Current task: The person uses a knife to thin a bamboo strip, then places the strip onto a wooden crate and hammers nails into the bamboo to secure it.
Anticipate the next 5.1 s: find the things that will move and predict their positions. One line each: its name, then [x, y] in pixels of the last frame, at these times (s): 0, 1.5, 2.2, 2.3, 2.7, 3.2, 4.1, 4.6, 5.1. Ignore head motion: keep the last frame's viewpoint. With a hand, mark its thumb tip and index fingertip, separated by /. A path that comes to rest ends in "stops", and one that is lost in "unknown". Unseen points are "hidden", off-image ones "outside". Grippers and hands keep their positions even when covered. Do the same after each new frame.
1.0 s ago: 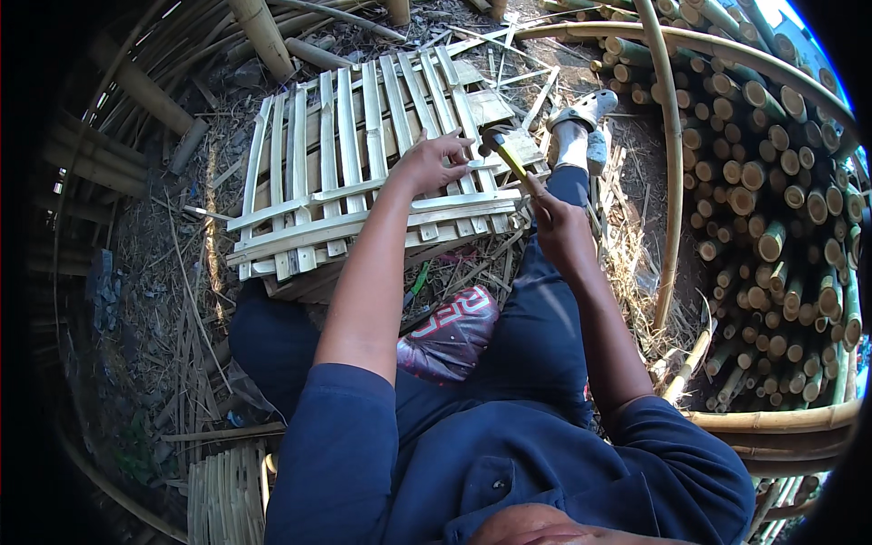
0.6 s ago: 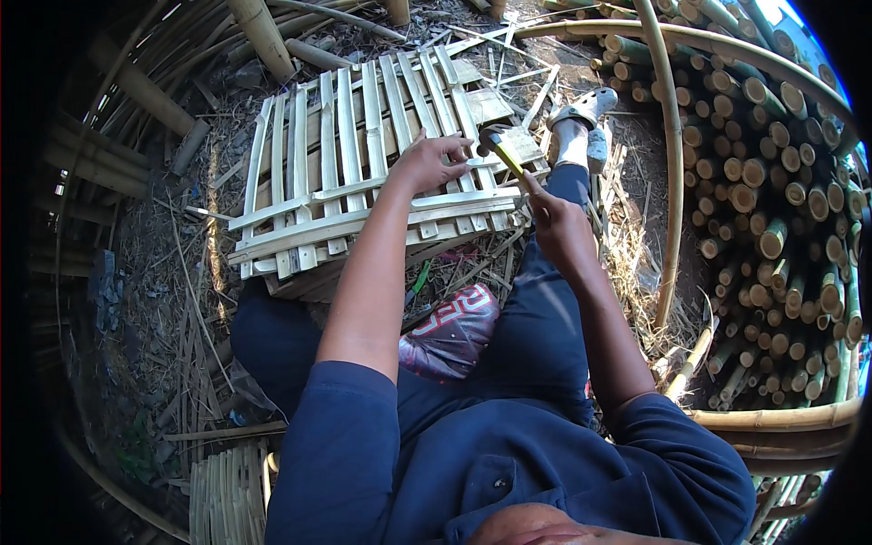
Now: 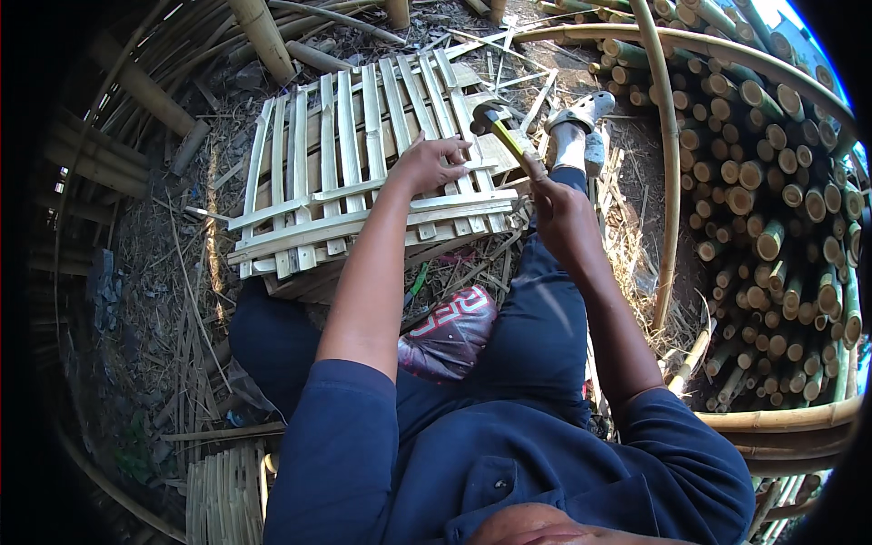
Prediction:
yellow-handled claw hammer: [505, 140] [506, 151] [503, 161] [502, 159] [499, 160] [499, 161] [510, 116] [523, 154] [516, 159]
right hand: [540, 198]/[527, 159] [541, 213]/[525, 167] [540, 210]/[525, 163] [542, 215]/[524, 169] [534, 206]/[517, 173] [533, 200]/[518, 163] [542, 193]/[530, 144] [554, 211]/[543, 175] [547, 207]/[536, 176]

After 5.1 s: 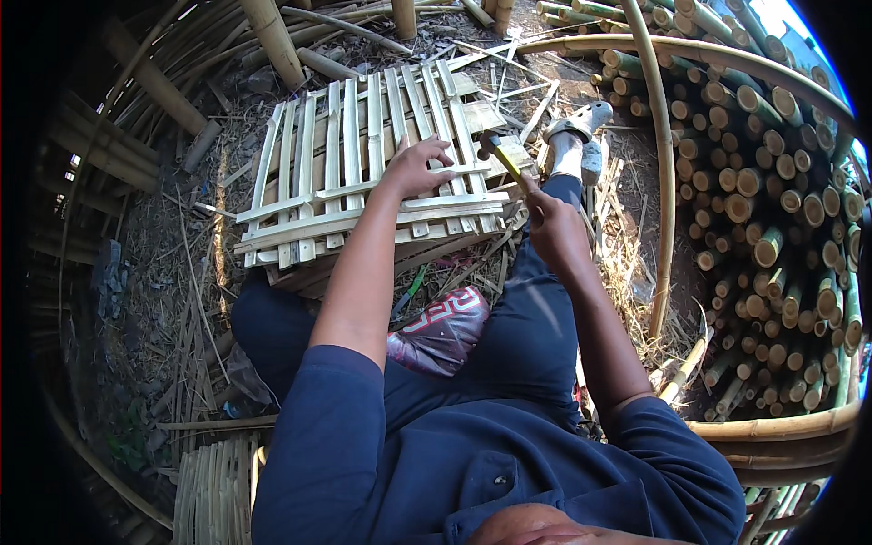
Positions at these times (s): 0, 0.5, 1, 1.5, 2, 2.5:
yellow-handled claw hammer: [505, 162] [493, 160] [499, 164] [485, 135] [468, 126] [473, 128]
right hand: [535, 208]/[525, 178] [527, 208]/[510, 171] [529, 215]/[517, 176] [486, 173]/[498, 171] [469, 159]/[487, 163] [473, 159]/[489, 166]

